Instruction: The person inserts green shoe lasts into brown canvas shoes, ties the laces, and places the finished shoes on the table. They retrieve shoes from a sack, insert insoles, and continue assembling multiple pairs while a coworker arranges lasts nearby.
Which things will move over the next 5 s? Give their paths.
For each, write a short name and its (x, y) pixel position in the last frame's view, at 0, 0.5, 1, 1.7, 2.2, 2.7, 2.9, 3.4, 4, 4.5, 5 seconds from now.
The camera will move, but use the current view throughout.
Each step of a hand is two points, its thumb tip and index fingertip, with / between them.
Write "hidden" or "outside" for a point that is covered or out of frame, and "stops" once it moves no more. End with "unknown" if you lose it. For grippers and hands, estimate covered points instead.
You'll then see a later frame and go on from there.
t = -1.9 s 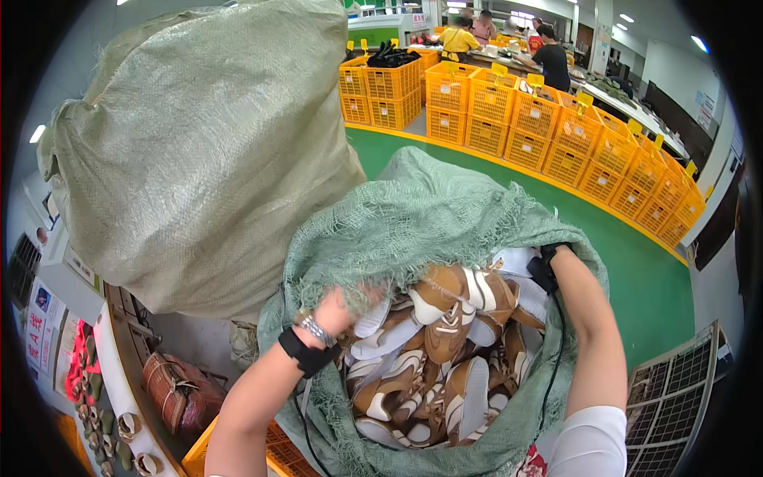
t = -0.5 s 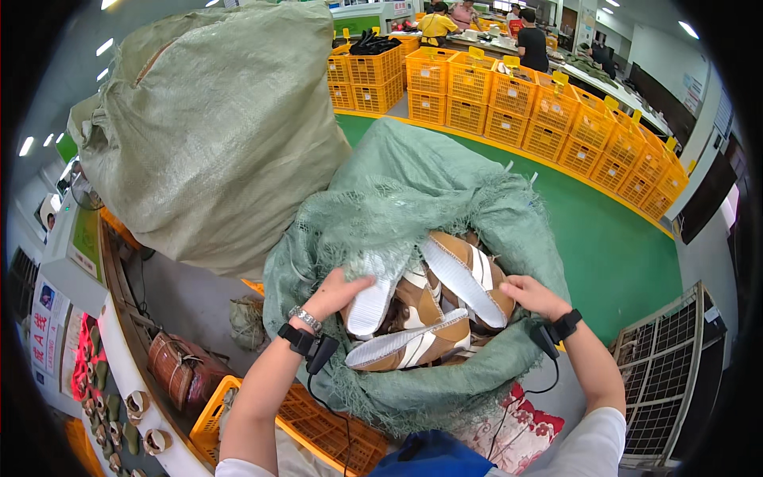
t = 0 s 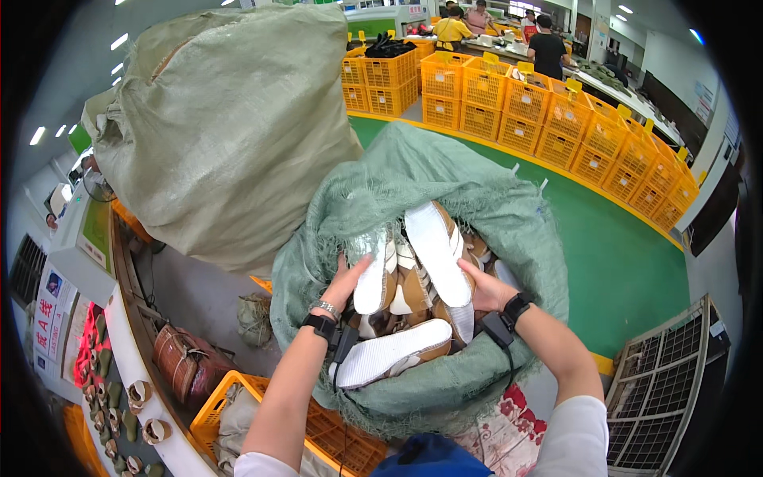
bunch of brown canvas shoes: (414, 268) (420, 327) (406, 351) outside hidden hidden hidden hidden hidden hidden hidden
left hand: (373, 255)/(360, 252) (377, 320)/(378, 319) (372, 366)/(382, 344) outside unknown
right hand: (457, 261)/(438, 271) (485, 324)/(459, 327) (450, 359)/(428, 360) outside unknown

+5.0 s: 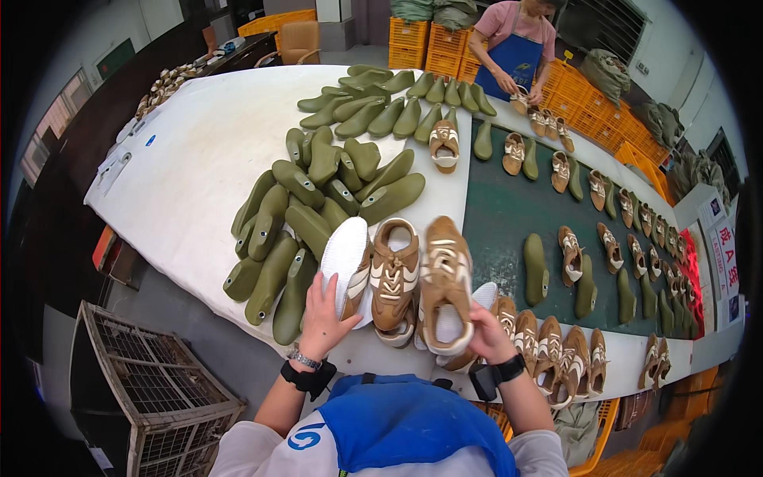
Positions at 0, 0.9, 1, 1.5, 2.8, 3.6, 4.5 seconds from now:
brown canvas shoe with white stripes: (395, 274) (434, 321) (426, 308) (454, 206) (453, 153) stops
brown canvas shoe with white stripes: hidden (413, 268) (413, 268) (413, 268) (448, 167) (400, 144) (400, 144)
brown canvas shoe with white sole: (346, 265) (346, 265) (346, 265) (352, 259) (363, 306) (349, 300) (440, 241)
brown canvas shoe with white stripes: hidden hidden hidden (395, 308) (395, 308) (392, 306) (459, 296)
brown canvas shoe with white stripes: (446, 284) (478, 318) (478, 318) (478, 318) (478, 318) (478, 318) (497, 340)
left hand: (353, 314)/(333, 278) (391, 328)/(402, 326) (384, 310)/(394, 311) (356, 283)/(339, 243) (347, 320)/(339, 305) (332, 312)/(330, 300) (423, 253)/(423, 230)
right hand: (467, 315)/(449, 292) (498, 323)/(495, 289) (475, 324)/(465, 285) (479, 201)/(470, 203) (448, 185)/(449, 153) (411, 353)/(409, 345) (463, 345)/(465, 326)

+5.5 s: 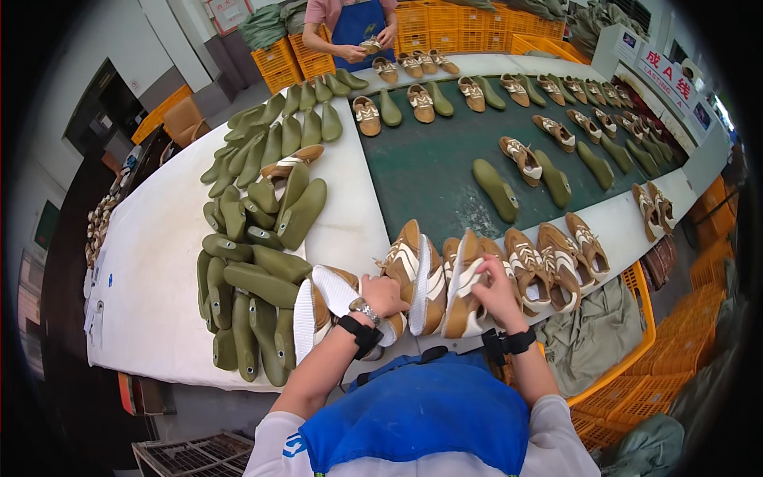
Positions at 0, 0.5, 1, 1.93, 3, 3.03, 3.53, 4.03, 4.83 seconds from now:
brown canvas shoe with white stripes: (399, 265) (369, 251) (422, 283) (413, 284) (413, 284) (413, 284) (413, 284) (422, 289) (409, 265)
brown canvas shoe with white stripes: (463, 284) (496, 257) (484, 259) hidden (468, 284) (468, 284) (468, 284) (469, 262) (442, 266)
green shoe last: (260, 284) (260, 284) (260, 284) (257, 280) (389, 203) (398, 196) (434, 188) (448, 187) (448, 187)
left hand: (404, 307)/(387, 298) (380, 281)/(366, 276) (437, 343)/(434, 319) (298, 336)/(283, 328) (366, 270)/(363, 228) (362, 279)/(358, 240) (339, 344)/(335, 325) (425, 298)/(423, 277) (441, 281)/(440, 261)
right hand: (475, 285)/(477, 272) (514, 264)/(518, 243) (483, 293)/(480, 260) (282, 304)/(293, 286) (404, 200)/(400, 207) (410, 192)/(409, 192) (448, 208)/(448, 197) (457, 308)/(460, 303) (475, 281)/(468, 269)

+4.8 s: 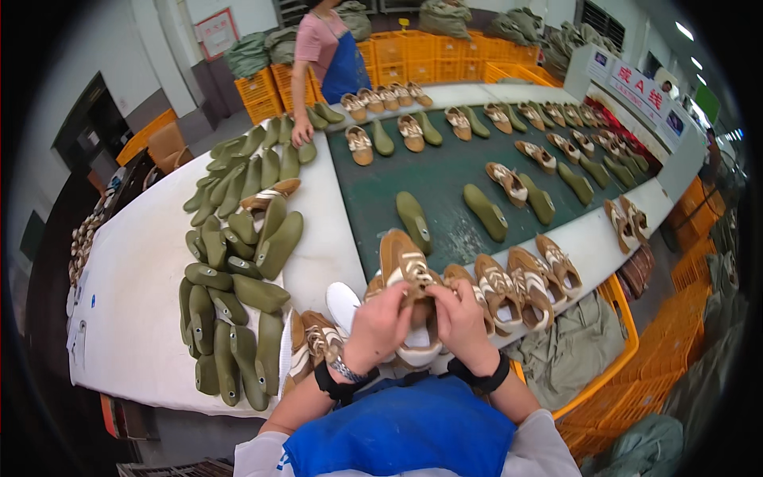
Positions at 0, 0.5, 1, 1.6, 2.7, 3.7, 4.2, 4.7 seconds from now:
brown canvas shoe with white stripes: (377, 290) (377, 290) (382, 298) (389, 307) (364, 327) (351, 297) stops
brown canvas shoe with white stripes: (409, 292) (420, 305) (407, 278) (465, 212) (438, 176) stops
brown canvas shoe with white stripes: (293, 352) (293, 352) (293, 352) (293, 352) (289, 328) (330, 305) (339, 298) (332, 282)
left hand: (408, 306)/(406, 287) (404, 312)/(410, 296) (400, 310)/(412, 299) (371, 307)/(365, 286) (270, 337)/(267, 322) (320, 328)/(309, 309) (337, 332)/(346, 328) (329, 300)/(328, 288)
right hand: (440, 305)/(433, 293) (443, 318)/(434, 318) (453, 296)/(455, 276) (469, 223)/(465, 212) (380, 325)/(365, 301) (367, 324)/(342, 321) (380, 295)/(375, 271) (360, 337)/(355, 319)

